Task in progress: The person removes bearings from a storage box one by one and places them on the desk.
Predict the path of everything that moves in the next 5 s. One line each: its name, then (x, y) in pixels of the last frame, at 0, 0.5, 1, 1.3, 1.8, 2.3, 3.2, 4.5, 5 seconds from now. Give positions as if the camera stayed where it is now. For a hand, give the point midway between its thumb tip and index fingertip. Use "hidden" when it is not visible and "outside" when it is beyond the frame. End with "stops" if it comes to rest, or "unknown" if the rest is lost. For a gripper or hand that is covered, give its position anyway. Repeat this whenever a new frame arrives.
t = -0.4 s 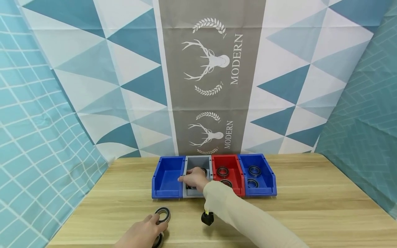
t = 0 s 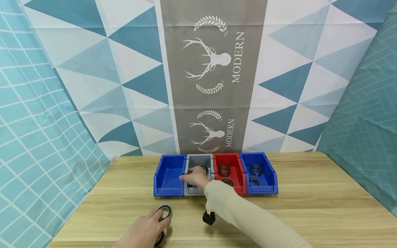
left hand: (165, 242) (166, 240) (170, 234) (170, 232) (171, 228) (181, 218) (192, 190) (204, 172) (204, 171)
right hand: (180, 176) (183, 176) (188, 174) (195, 168) (206, 164) (210, 170) stops

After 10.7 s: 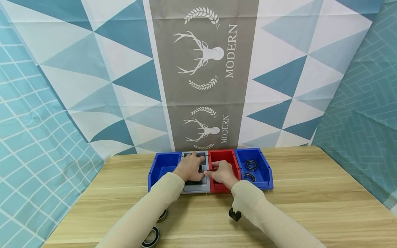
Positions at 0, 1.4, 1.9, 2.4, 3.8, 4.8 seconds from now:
black and silver ball bearing: (199, 169) (198, 170) (198, 171) (198, 172) (199, 177) (199, 183)
left hand: (201, 167) (200, 170) (200, 171) (200, 172) (202, 177) (203, 185)

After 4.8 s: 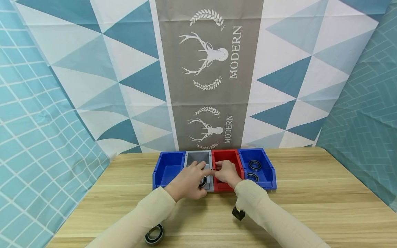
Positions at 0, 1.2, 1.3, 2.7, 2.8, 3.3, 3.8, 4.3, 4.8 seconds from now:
black and silver ball bearing: (202, 182) (201, 188) (201, 189) (199, 197) (199, 198) (198, 201) (197, 204) (197, 206) (197, 208)
left hand: (206, 183) (204, 190) (204, 191) (201, 200) (200, 200) (200, 204) (200, 207) (198, 210) (199, 213)

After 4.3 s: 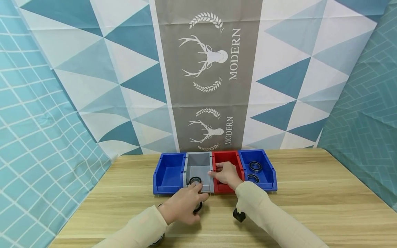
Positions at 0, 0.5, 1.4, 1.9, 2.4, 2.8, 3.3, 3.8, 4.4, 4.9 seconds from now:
left hand: (199, 211) (199, 214) (200, 218) (201, 218) (200, 219) (200, 219) (200, 219) (200, 219) stops

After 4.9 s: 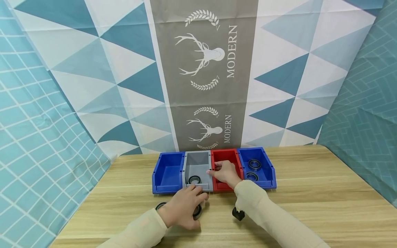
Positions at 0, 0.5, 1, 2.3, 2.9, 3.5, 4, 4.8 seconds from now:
left hand: (201, 215) (201, 211) (200, 205) (199, 185) (201, 176) (200, 178) stops

